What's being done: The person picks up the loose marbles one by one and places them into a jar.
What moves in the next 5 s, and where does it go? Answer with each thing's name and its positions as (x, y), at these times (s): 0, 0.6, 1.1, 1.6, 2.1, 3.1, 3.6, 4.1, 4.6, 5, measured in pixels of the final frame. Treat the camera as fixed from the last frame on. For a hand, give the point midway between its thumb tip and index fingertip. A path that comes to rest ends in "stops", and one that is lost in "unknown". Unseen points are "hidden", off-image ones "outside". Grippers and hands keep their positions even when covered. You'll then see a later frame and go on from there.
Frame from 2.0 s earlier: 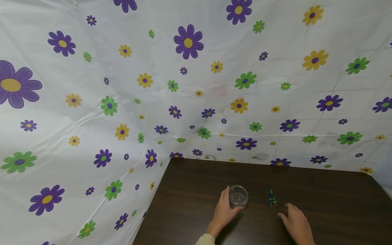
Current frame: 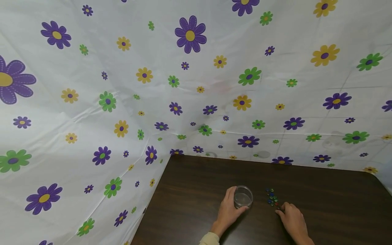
dark glass marble: (278, 208) (278, 206) (276, 202) (268, 198) (253, 196) (248, 197) (249, 197) (249, 197) (249, 197) hidden
right hand: (283, 214) (284, 211) (280, 206) (271, 201) (257, 198) (253, 199) (253, 199) (253, 199) (253, 199) (256, 199)

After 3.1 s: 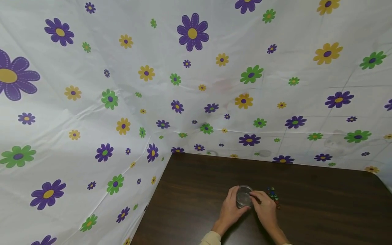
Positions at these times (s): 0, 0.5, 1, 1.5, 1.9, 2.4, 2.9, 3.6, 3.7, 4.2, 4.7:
right hand: (254, 197) (254, 197) (253, 197) (254, 198) (257, 197) (266, 200) (276, 204) (280, 207) (281, 208) (279, 209) (277, 211)

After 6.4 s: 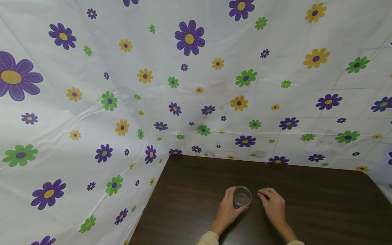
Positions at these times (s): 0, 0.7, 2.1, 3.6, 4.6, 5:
reddish glass marble: (258, 193) (245, 193) (243, 194) hidden hidden hidden
right hand: (262, 195) (249, 196) (246, 196) (257, 193) (274, 196) (274, 202)

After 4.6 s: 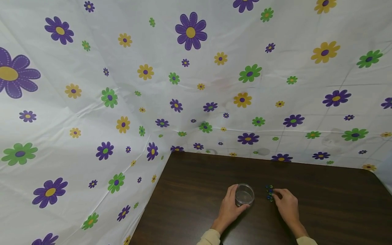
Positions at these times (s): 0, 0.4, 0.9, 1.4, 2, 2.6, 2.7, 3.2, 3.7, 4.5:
amber glass marble: (274, 199) (274, 199) (274, 199) (273, 199) (273, 199) (273, 200) (274, 200) (273, 197) (269, 194) (254, 190)
right hand: (277, 195) (276, 200) (277, 201) (277, 202) (277, 203) (277, 203) (277, 203) (278, 200) (272, 196) (257, 192)

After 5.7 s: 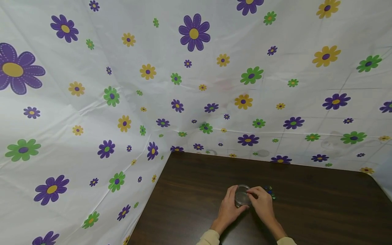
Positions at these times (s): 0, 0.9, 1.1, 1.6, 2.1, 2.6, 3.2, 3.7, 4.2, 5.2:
right hand: (251, 194) (250, 195) (250, 195) (250, 195) (250, 195) (261, 193) (273, 196) (277, 200) (275, 202) (271, 203)

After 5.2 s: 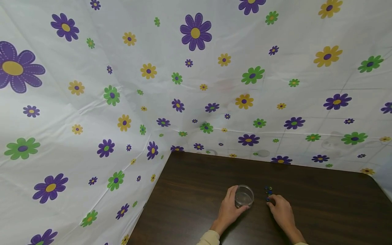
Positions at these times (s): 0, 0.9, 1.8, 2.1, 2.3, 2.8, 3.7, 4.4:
blue-green glass marble: (269, 200) (269, 202) (268, 202) (265, 199) (263, 197) (259, 194) (254, 193) (252, 193)
right hand: (272, 204) (273, 207) (272, 207) (269, 202) (267, 200) (263, 196) (257, 194) (255, 196)

